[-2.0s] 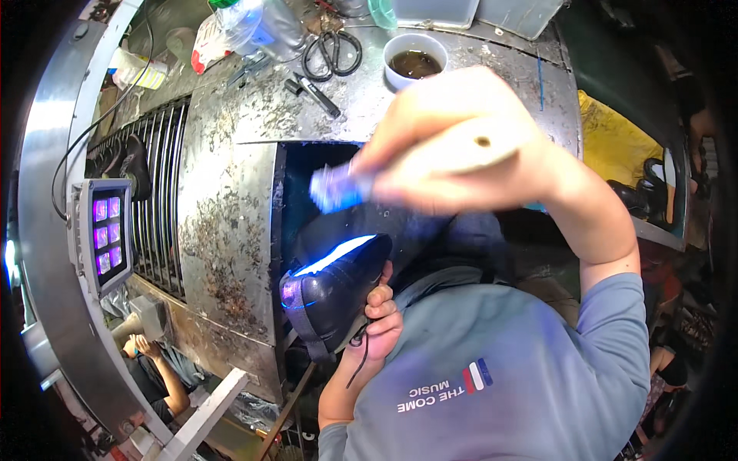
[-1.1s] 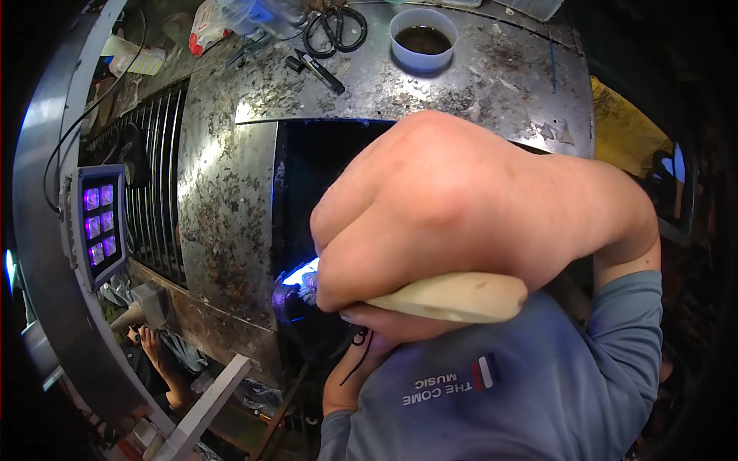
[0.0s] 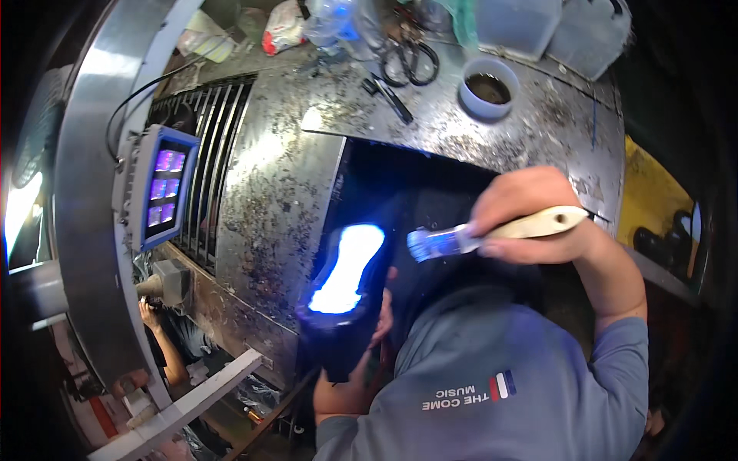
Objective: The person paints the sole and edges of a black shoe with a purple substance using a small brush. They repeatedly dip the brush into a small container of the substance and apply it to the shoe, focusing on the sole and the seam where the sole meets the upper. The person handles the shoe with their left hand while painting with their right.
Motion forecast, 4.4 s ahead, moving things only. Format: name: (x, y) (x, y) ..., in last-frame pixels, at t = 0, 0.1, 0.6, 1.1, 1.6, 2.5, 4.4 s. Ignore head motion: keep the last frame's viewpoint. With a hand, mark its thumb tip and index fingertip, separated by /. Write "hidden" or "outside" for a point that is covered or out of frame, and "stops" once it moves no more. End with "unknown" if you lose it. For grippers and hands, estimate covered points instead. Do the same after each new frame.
small brush with a pale wooden handle: (498, 232) (517, 219) (536, 225) (562, 296) hidden hidden (552, 288)
black shoe with a white underside: (345, 297) (329, 286) (202, 159) (189, 144) hidden hidden hidden
left hand: (335, 287)/(379, 266) (280, 274)/(314, 247) (207, 151)/(187, 156) (186, 135)/(169, 144) (354, 270)/(353, 259) (384, 260)/(381, 254) (383, 243)/(369, 241)
right hand: (489, 251)/(478, 234) (512, 237)/(503, 214) (529, 235)/(528, 219) (548, 294)/(554, 285) (496, 303)/(495, 308) (486, 309)/(484, 308) (542, 283)/(551, 283)

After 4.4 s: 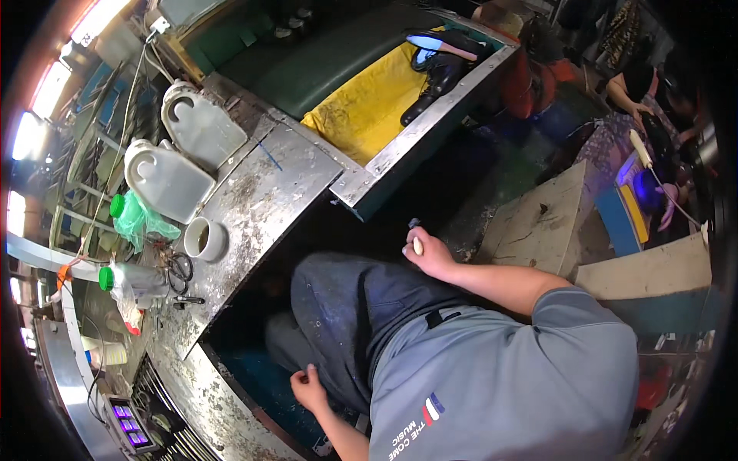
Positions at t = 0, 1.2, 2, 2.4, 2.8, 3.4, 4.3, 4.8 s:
small brush with a pale wooden handle: (416, 240) hidden (167, 305) (194, 220) (192, 225) (203, 222) (220, 328) (226, 330)
black shoe with a white and tan underside: (444, 47) (460, 58) (238, 373) (275, 383) (256, 393) (209, 373) (221, 380) (220, 379)
left hand: (304, 367)/(300, 375) (287, 349)/(278, 348) (309, 409)/(274, 347) (330, 403)/(298, 373) (321, 397)/(284, 380) (250, 398)/(232, 387) (269, 409)/(255, 398) (265, 408)/(253, 397)
right hand: (405, 250)/(412, 239) (465, 39)/(458, 19) (188, 346)/(162, 308) (189, 236)/(193, 226) (190, 236)/(189, 229) (199, 232)/(196, 226) (218, 347)/(216, 342) (225, 353)/(224, 350)

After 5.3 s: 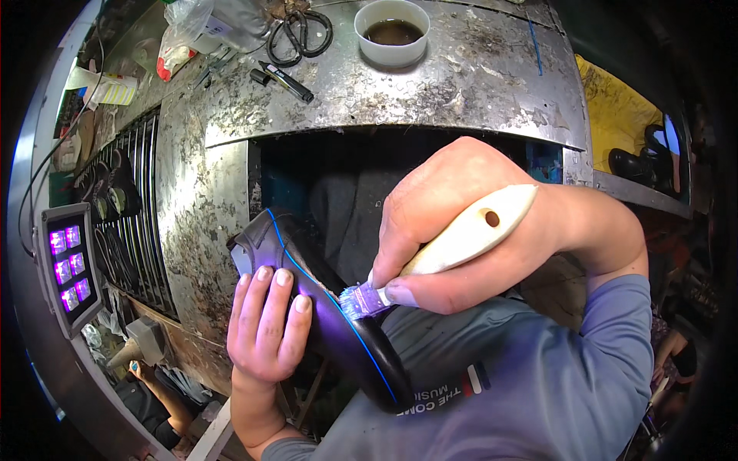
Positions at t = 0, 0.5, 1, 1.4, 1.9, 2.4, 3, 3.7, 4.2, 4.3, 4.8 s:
small brush with a pale wooden handle: (438, 251) (460, 285) (486, 302) (498, 310) (450, 321) (410, 279) (408, 277) (423, 12) (425, 21) (432, 25) (399, 254)
black shoe with a white and tan underside: (323, 309) (319, 300) (317, 292) (318, 286) (319, 276) (318, 279) (325, 289) (340, 288) (341, 289) (342, 289) (334, 289)
left hand: (301, 304)/(299, 296) (288, 293)/(281, 269) (296, 297)/(267, 254) (324, 307)/(281, 257) (357, 334)/(318, 281) (358, 345)/(338, 291) (324, 325)/(340, 278) (304, 303)/(320, 264) (310, 300)/(328, 264) (312, 301)/(331, 266) (317, 302)/(340, 262)
right hand: (406, 289)/(392, 287) (419, 316)/(410, 310) (422, 315)/(419, 317) (396, 311)/(384, 317) (325, 317)/(296, 305) (347, 279)/(318, 270) (365, 286)/(351, 276) (409, 19)/(410, 10) (408, 24)/(408, 13) (407, 39)/(398, 21) (362, 270)/(353, 256)

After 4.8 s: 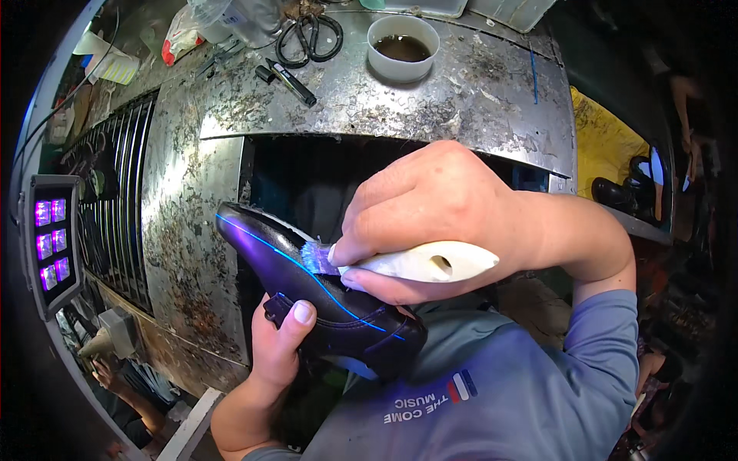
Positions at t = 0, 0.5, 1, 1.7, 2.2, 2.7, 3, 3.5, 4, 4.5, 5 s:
small brush with a pale wooden handle: (398, 262) (415, 306) (441, 329) (481, 365) (509, 375) (428, 37) (442, 8) (454, 233) (424, 326) (430, 322) (422, 302)
black shoe with a white and tan underside: (323, 294) (313, 290) (308, 286) (301, 282) (313, 285) (333, 295) (322, 292) (311, 299) (302, 335) (288, 328) (289, 329)
left hand: (307, 305)/(329, 267) (304, 297)/(317, 270) (278, 288)/(296, 261) (260, 275)/(285, 240) (266, 272)/(306, 239) (338, 288)/(371, 267) (336, 283)/(375, 264) (330, 285)/(363, 268) (341, 288)/(375, 272) (352, 307)/(380, 303) (354, 319)/(375, 322)
right hand: (360, 274)/(353, 260) (390, 310)/(383, 295) (418, 321)/(433, 293) (448, 316)/(464, 288) (459, 340)/(466, 313) (418, 43)/(420, 35) (419, 14)/(415, 3) (385, 254)/(374, 241) (375, 317)/(383, 278) (386, 318)/(399, 288) (379, 319)/(389, 301)

